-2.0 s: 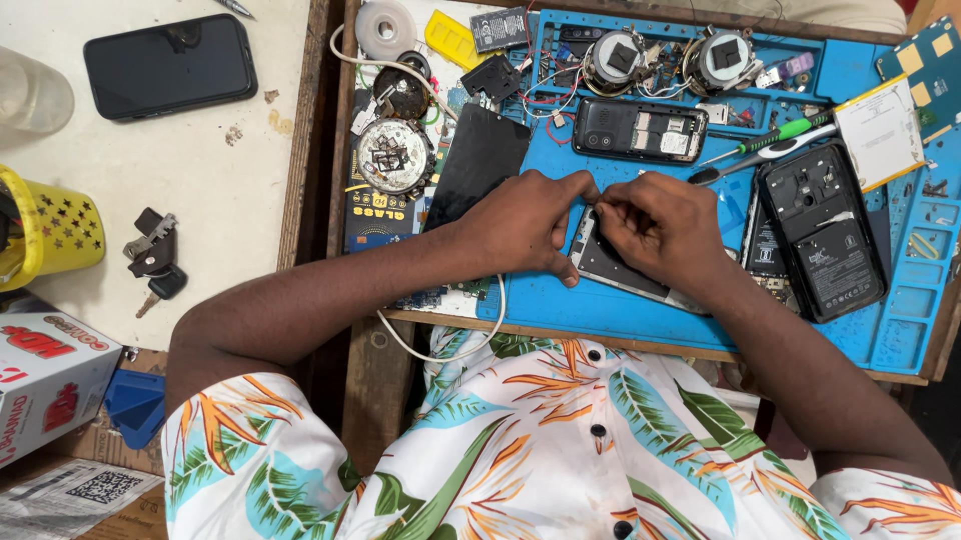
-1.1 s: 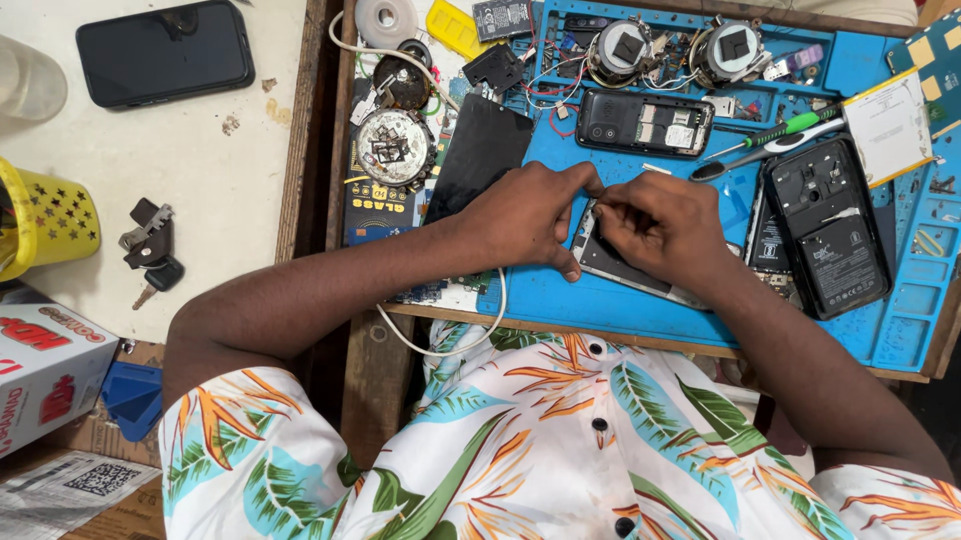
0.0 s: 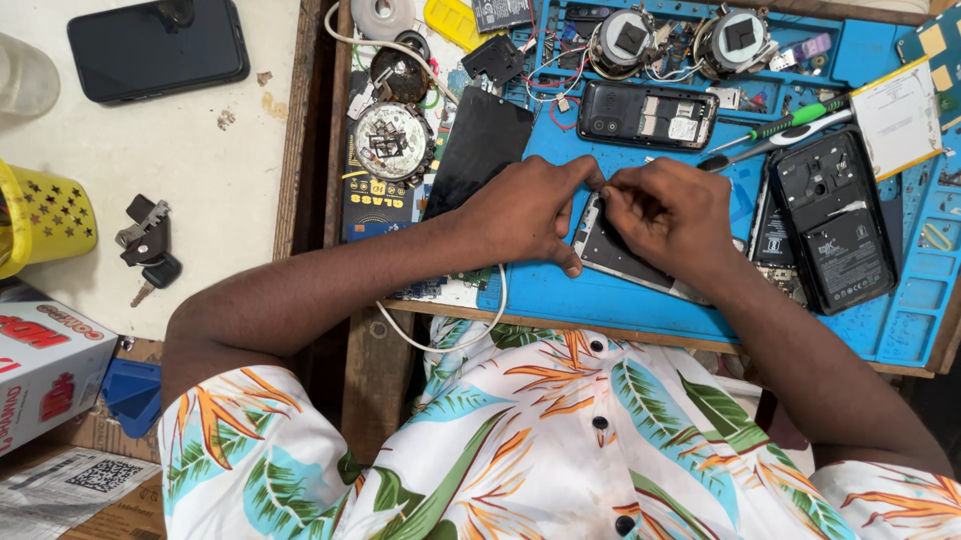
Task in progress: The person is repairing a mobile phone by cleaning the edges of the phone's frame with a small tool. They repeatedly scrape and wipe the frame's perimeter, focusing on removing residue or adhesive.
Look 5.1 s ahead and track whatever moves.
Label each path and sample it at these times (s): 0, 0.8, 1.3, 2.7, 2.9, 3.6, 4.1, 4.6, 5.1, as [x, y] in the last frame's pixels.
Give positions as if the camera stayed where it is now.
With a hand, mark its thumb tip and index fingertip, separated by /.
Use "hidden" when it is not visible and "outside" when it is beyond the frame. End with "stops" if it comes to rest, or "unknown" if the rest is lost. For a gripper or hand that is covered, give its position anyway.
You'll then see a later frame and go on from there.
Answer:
left hand: [573, 283]/[589, 192] [575, 284]/[591, 191] [574, 282]/[589, 192] [574, 282]/[591, 189] [574, 282]/[591, 189] [574, 282]/[589, 190] [575, 284]/[590, 189] [574, 273]/[591, 180] [572, 284]/[561, 197]

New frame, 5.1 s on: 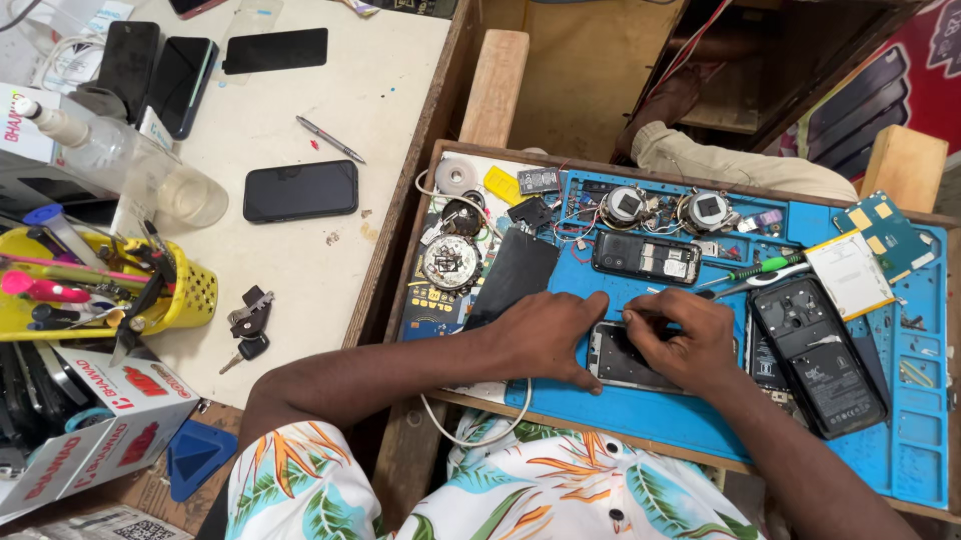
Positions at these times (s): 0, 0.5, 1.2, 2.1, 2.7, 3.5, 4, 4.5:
silver and black phone frame: [662, 359] [659, 365] [652, 336] [655, 346] stops
small thin scraping tool: [625, 314] [637, 306] [633, 314] [610, 338] [605, 339] [593, 344] [593, 339] [594, 347]
left hand: [593, 392]/[584, 319] [595, 380]/[624, 297] [600, 403]/[605, 301] [587, 392]/[601, 321] [597, 408]/[597, 325] [595, 406]/[592, 325] [598, 406]/[633, 277] [600, 406]/[631, 280]
right hand: [630, 317]/[634, 309] [639, 312]/[644, 300] [644, 318]/[644, 307] [620, 348]/[620, 336] [614, 342]/[617, 331] [602, 351]/[601, 342] [604, 344]/[599, 334] [609, 354]/[600, 346]

